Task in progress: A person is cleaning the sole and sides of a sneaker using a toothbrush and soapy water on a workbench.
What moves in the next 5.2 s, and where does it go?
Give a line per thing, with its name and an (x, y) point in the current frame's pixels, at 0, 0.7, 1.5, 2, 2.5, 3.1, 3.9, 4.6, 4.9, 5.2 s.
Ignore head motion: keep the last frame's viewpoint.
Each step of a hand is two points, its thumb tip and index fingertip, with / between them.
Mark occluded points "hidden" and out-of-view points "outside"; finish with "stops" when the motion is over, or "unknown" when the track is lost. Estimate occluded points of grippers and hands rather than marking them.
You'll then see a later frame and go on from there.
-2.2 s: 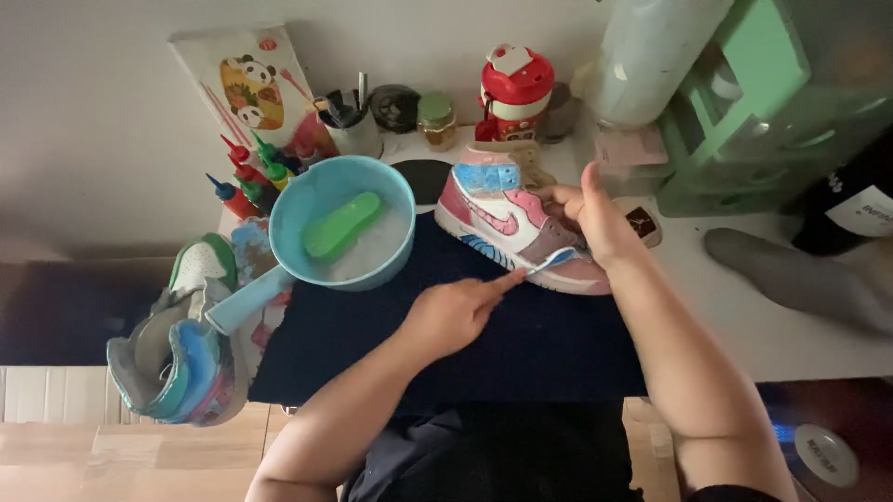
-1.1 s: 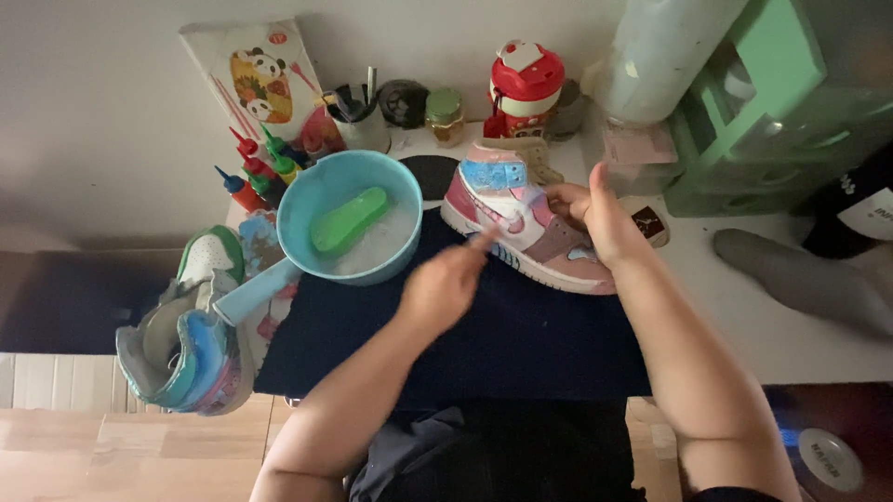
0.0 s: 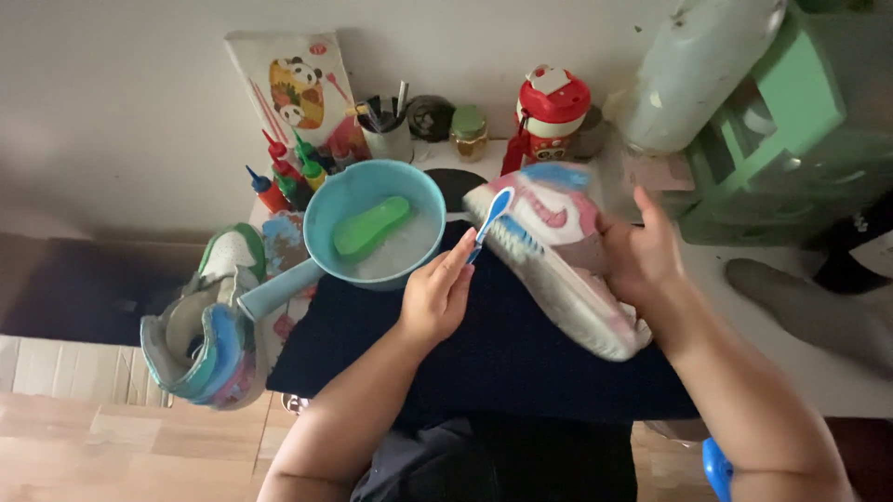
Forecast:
pink, white and blue high-top sneaker: (555, 244) (544, 255) (575, 207) (568, 203) (577, 181) (593, 163) stops
blue and white toothbrush: (484, 229) (494, 227) (526, 257) (519, 264) (517, 268) (527, 237) (537, 227) (544, 251) (526, 231) (529, 228)
left hand: (474, 269)/(478, 232) (475, 267)/(481, 232) (488, 274)/(500, 252) (481, 282)/(496, 262) (475, 287)/(501, 265) (476, 267)/(508, 241) (479, 270)/(517, 247) (480, 270)/(510, 238) (468, 267)/(506, 243) (481, 265)/(515, 232)
right hand: (635, 191)/(584, 218) (575, 212)/(521, 218) (574, 265)/(554, 226) (584, 249)/(552, 231) (552, 253)/(568, 200) (616, 186)/(588, 179) (617, 199)/(598, 171) (615, 199)/(599, 189) (606, 212)/(593, 208) (601, 203)/(586, 200)

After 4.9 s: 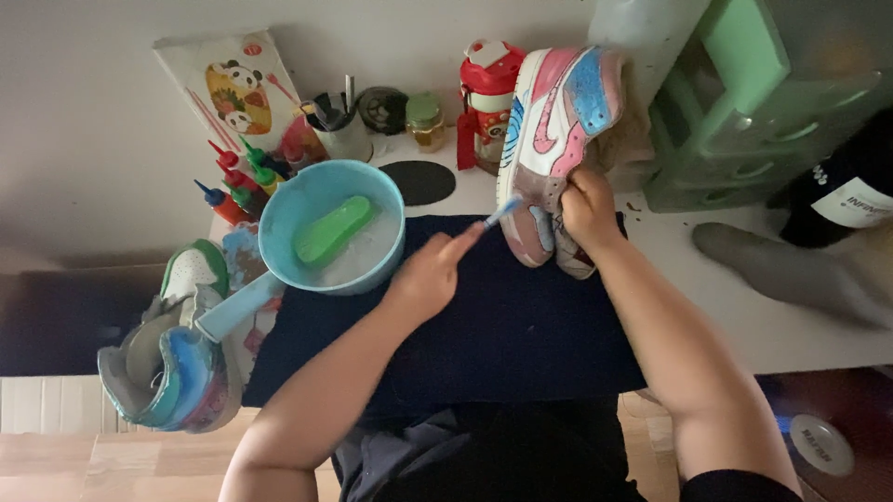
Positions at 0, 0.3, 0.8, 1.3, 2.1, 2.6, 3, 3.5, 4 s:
blue and white toothbrush: (493, 220) (492, 217) (513, 245) (504, 243) (349, 229) (419, 234) (505, 232) (511, 246) (510, 261)
left hand: (439, 262)/(473, 235) (448, 260)/(477, 224) (437, 265)/(467, 235) (447, 280)/(490, 247) (315, 254)/(332, 259) (376, 278)/(408, 255) (455, 266)/(488, 237) (462, 269)/(497, 246) (464, 276)/(497, 264)
right hand: (571, 192)/(558, 189) (562, 184)/(548, 182) (562, 187)/(545, 190) (566, 189)/(544, 184) (558, 175)/(541, 158) (563, 180)/(541, 159) (565, 175)/(542, 153) (569, 187)/(549, 168) (564, 187)/(547, 179)

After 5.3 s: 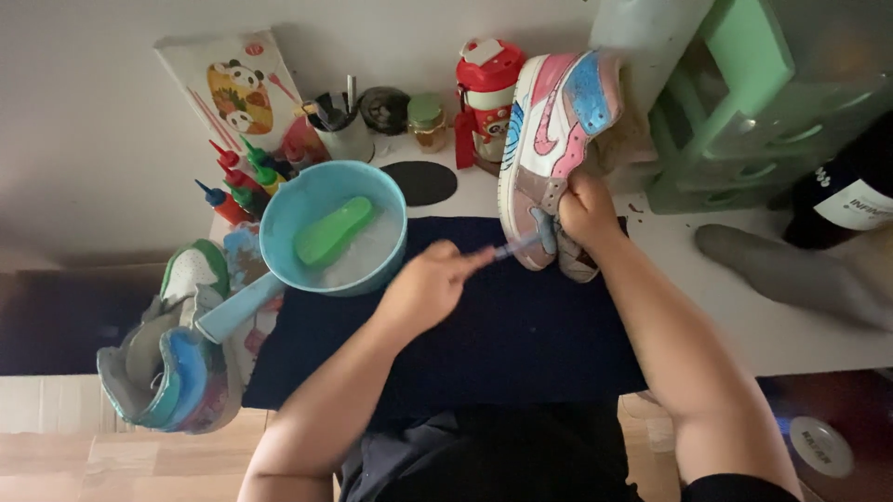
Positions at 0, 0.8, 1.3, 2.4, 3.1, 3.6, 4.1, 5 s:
blue and white toothbrush: (508, 250) (509, 265) (514, 252) (515, 240) (497, 214) (510, 236) (491, 209) (501, 198)
left hand: (460, 277)/(494, 255) (466, 276)/(490, 264) (460, 283)/(496, 257) (468, 270)/(500, 244) (452, 251)/(477, 222) (467, 266)/(495, 241) (457, 250)/(475, 218) (473, 246)/(488, 213)
right hand: (568, 186)/(549, 179) (565, 179)/(540, 161) (566, 180)/(542, 163) (565, 178)/(542, 169) (568, 188)/(545, 178) (566, 182)/(541, 171) stops

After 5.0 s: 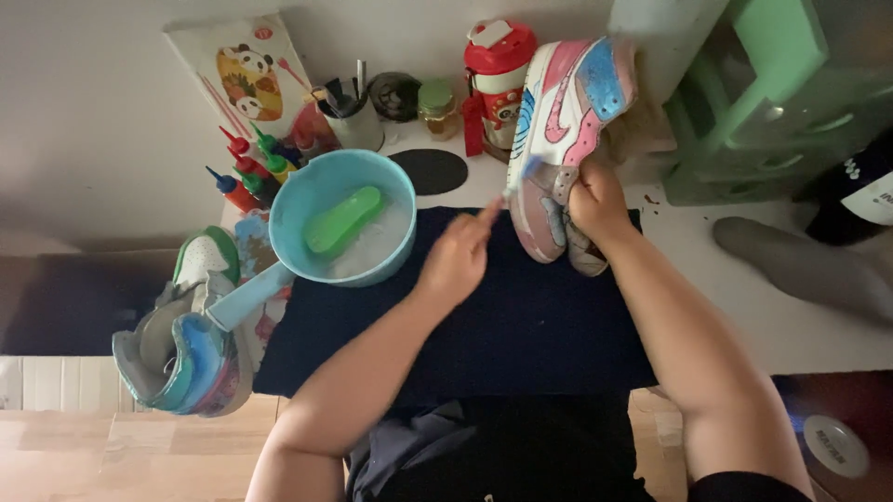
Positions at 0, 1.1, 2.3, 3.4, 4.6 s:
pink, white and blue high-top sneaker: (564, 141) (561, 138) (563, 144) (562, 143) (558, 187)
blue and white toothbrush: (512, 188) (512, 194) (518, 237) (520, 257) (514, 252)
left hand: (483, 237)/(499, 203) (479, 238)/(496, 205) (475, 263)/(490, 266) (474, 277)/(496, 271) (468, 274)/(493, 252)
right hand: (575, 173)/(552, 162) (577, 178)/(556, 168) (578, 171)/(551, 160) (575, 180)/(558, 172) (571, 203)/(565, 196)

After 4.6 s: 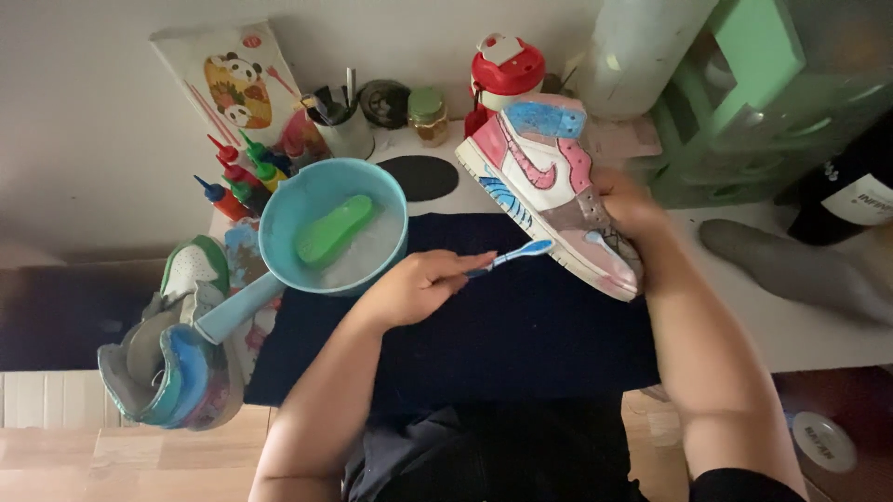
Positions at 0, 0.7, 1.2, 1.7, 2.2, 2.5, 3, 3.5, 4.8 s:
pink, white and blue high-top sneaker: (550, 192) (582, 154) (613, 132) (606, 134) (538, 194) (534, 201) (510, 223) stops
blue and white toothbrush: (508, 257) (508, 250) (519, 266) (520, 279) (514, 267) (512, 264) (463, 264) (470, 275) (499, 304)
left hand: (462, 279)/(487, 257) (464, 271)/(490, 254) (467, 278)/(499, 265) (462, 285)/(500, 277) (472, 277)/(497, 260) (465, 275)/(491, 258) (424, 300)/(450, 276) (435, 323)/(453, 295) (461, 348)/(486, 310)
right hand: (562, 208)/(557, 201) (593, 203)/(599, 216) (614, 177)/(608, 198) (609, 165)/(595, 182) (569, 199)/(572, 209) (556, 212)/(553, 208) (539, 234)/(539, 239) (523, 241)/(518, 244) (526, 231)/(512, 235)

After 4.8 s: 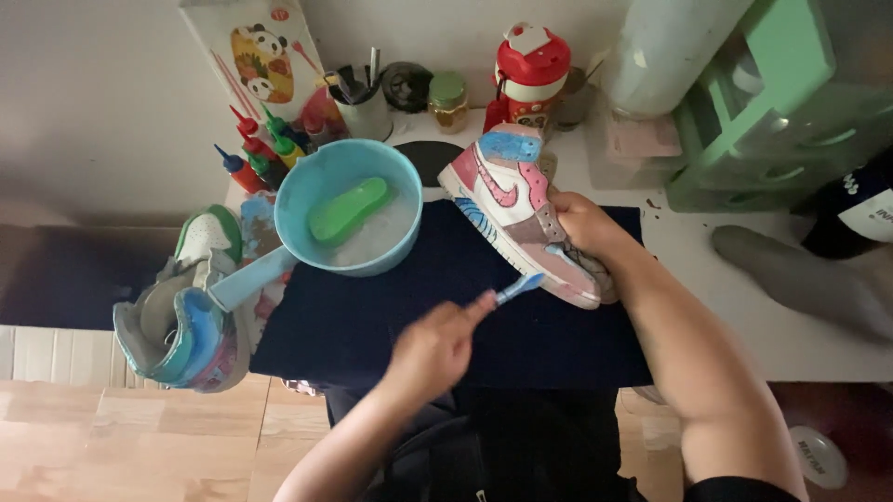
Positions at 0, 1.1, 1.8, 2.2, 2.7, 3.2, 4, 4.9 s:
blue and white toothbrush: (508, 293) (460, 245) (490, 289) (465, 257) (476, 268) (457, 254) (453, 247) (444, 239)
left hand: (467, 333)/(494, 297) (431, 297)/(448, 252) (454, 313)/(481, 290) (435, 296)/(453, 263) (442, 302)/(465, 269) (431, 298)/(448, 263) (432, 291)/(442, 264) (425, 283)/(433, 253)
right hand: (540, 223)/(525, 226) (539, 225)/(527, 231) (542, 222)/(528, 225) (542, 222)/(527, 227) (535, 226)/(527, 233) (543, 230)/(537, 243) (541, 233)/(535, 247) (542, 230)/(532, 239)

